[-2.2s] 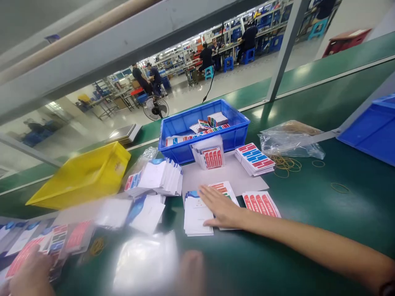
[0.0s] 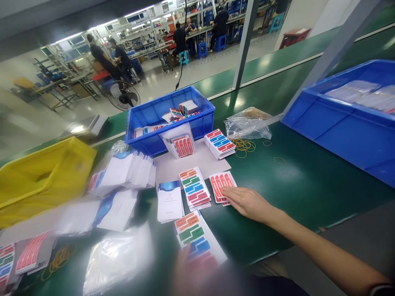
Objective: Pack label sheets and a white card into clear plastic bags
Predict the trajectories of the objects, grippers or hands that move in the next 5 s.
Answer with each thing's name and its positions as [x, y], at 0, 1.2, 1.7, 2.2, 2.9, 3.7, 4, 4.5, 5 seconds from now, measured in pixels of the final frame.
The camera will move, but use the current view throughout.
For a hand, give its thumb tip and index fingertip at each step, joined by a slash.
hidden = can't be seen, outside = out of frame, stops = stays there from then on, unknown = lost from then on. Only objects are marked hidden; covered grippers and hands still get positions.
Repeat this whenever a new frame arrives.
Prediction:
set of label sheets with white card: [197, 242] [203, 239] [202, 232] [202, 232] [204, 232] [212, 233] [210, 228] [204, 244] [205, 241]
clear plastic bag: hidden hidden [112, 257] [102, 263] [138, 242] [156, 234] [157, 239] [196, 229] [198, 224]
left hand: [191, 241]/[193, 233] [154, 247]/[148, 243] unknown
right hand: [231, 198]/[219, 192] [204, 238]/[199, 242] [202, 234]/[199, 234] [203, 235]/[198, 232] [204, 233]/[201, 232] [211, 235]/[207, 235] [213, 229]/[207, 216] [208, 242]/[203, 245] [208, 239]/[212, 251]

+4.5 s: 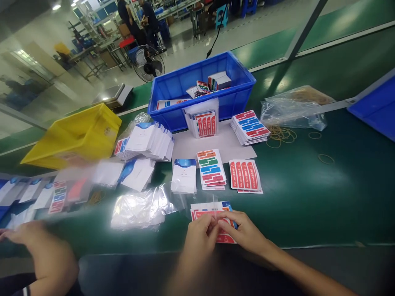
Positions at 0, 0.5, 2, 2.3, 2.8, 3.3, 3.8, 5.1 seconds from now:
set of label sheets with white card: [214, 220] [215, 219] [240, 210] [248, 210] [239, 221] [245, 203] [226, 216] [242, 220]
clear plastic bag: [207, 206] [209, 203] [187, 204] [197, 205] [200, 205] [203, 217] [198, 222] [200, 208]
left hand: [216, 224]/[214, 234] [215, 222]/[219, 225] [192, 210]/[195, 219] [205, 211]/[208, 219] [209, 212]/[212, 219] [212, 225]/[216, 236] [226, 232]/[230, 242] [212, 213]/[215, 222]
right hand: [218, 220]/[212, 221] [218, 218]/[220, 228] [243, 215]/[239, 196] [250, 215]/[243, 207] [243, 220]/[236, 218] [245, 207]/[241, 204] [227, 220]/[221, 217] [241, 224]/[234, 214]

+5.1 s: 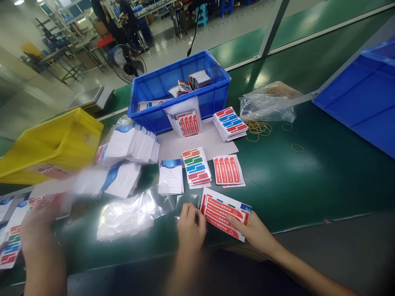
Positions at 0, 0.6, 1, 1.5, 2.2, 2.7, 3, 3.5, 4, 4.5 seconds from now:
set of label sheets with white card: [225, 214] [226, 222] [225, 221] [207, 220] [176, 226] [180, 222] [190, 213] [200, 219] [201, 220] [187, 125]
clear plastic bag: [187, 207] [191, 214] [190, 212] [201, 218] [179, 226] [180, 222] [189, 213] [200, 219] [201, 220] [185, 120]
left hand: [198, 211]/[201, 219] [206, 213]/[210, 218] [207, 213]/[211, 217] [201, 215]/[204, 220] [175, 220]/[176, 223] [172, 216]/[174, 226] [176, 218]/[167, 208] [193, 222]/[196, 228] [201, 221]/[205, 224] [147, 202]/[134, 195]
right hand: [224, 218]/[219, 208] [229, 220]/[220, 212] [228, 220]/[220, 212] [222, 205]/[215, 209] [206, 264]/[192, 229] [189, 262]/[182, 213] [202, 219]/[196, 219] [213, 214]/[207, 221] [207, 218]/[203, 224] [188, 109]/[187, 109]

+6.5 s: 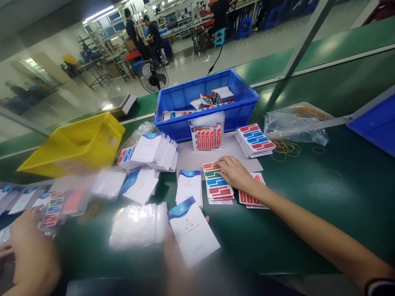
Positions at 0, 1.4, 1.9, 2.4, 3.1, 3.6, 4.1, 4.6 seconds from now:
set of label sheets with white card: [193, 231] hidden [242, 259] [214, 233] [211, 232] [216, 230] [217, 231] [220, 245]
clear plastic bag: [139, 225] [139, 225] [139, 225] [139, 225] [139, 225] [140, 225] [164, 226] [210, 226]
right hand: [220, 171]/[215, 164] [255, 209]/[244, 179] [258, 200]/[247, 190] [250, 270]/[236, 258] [217, 232]/[215, 234] [220, 232]/[219, 234] [228, 228]/[226, 204] [225, 240]/[222, 250]

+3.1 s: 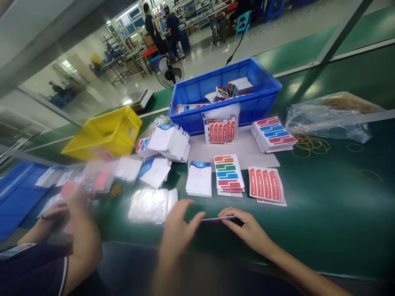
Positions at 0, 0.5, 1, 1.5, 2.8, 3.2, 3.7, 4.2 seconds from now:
set of label sheets with white card: [218, 219] [222, 218] [224, 219] [228, 231] [229, 227] [253, 218] [261, 228] [265, 246]
clear plastic bag: [153, 206] [153, 206] [175, 207] [217, 213] [209, 220] [155, 206] [208, 214] [209, 223]
left hand: [196, 211]/[193, 206] [162, 218]/[164, 220] [195, 223]/[192, 231] [232, 230]/[228, 241] [220, 225]/[221, 237] [169, 217]/[172, 222] [218, 219]/[221, 228] [230, 225]/[234, 235]
right hand: [224, 218]/[221, 220] [227, 218]/[225, 220] [235, 215]/[235, 194] [231, 225]/[227, 234] [234, 221]/[238, 233] [261, 223]/[271, 195] [264, 231]/[254, 223] [273, 240]/[257, 240]

